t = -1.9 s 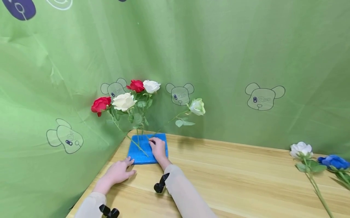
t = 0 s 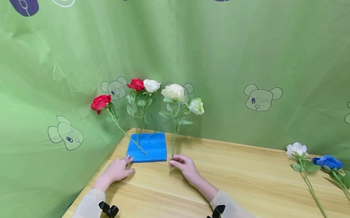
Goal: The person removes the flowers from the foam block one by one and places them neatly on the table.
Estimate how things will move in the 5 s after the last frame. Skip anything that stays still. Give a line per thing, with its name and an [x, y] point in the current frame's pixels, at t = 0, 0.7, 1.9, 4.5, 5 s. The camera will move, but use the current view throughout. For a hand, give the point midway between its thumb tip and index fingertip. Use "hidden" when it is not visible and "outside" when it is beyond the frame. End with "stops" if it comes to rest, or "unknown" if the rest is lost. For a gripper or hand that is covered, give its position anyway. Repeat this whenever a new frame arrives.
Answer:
cream rose: [176, 121] [216, 128] [266, 147] hidden [287, 172]
right hand: [179, 160] [216, 171] [262, 193] unknown

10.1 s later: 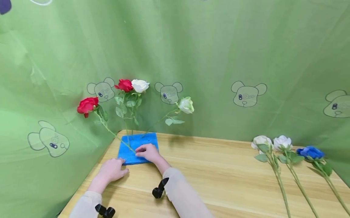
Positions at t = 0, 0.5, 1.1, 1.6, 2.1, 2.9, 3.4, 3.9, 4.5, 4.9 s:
red rose: [102, 121] [103, 120] [112, 117] [123, 115] [146, 115] [174, 120] [191, 123] [208, 128] [227, 136] [234, 145]
right hand: [144, 152] [144, 152] [144, 151] [146, 150] [148, 150] [156, 154] [167, 156] [182, 164] [202, 177] [217, 188]

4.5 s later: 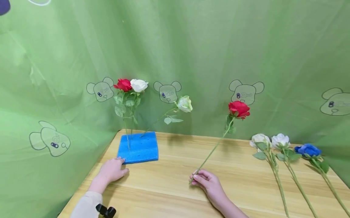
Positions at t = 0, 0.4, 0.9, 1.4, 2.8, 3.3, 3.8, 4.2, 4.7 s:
red rose: [225, 134] [232, 143] [241, 150] [244, 158] [251, 164] stops
right hand: [201, 175] [215, 185] [235, 188] [247, 192] [269, 197] [274, 195] [264, 176] [247, 169] [220, 163]

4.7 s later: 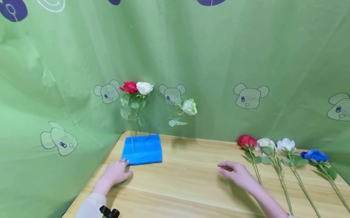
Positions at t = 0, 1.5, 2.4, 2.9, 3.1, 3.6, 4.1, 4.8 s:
red rose: [127, 110] [127, 110] [127, 110] [128, 110] [128, 110] [128, 110] [125, 111] [137, 114]
right hand: [225, 166] [151, 150] [142, 145] stops

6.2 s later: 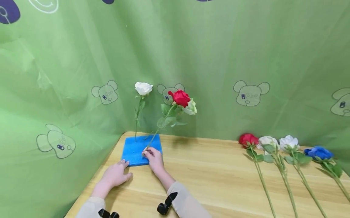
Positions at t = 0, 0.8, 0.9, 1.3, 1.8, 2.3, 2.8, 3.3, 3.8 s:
red rose: [167, 118] [189, 123] [194, 125] [210, 130] [219, 141] [223, 150] [229, 161] [236, 163] [236, 164]
right hand: [153, 151] [170, 159] [174, 160] [187, 167] [203, 182] [218, 192] [234, 198] [249, 202] [250, 201]

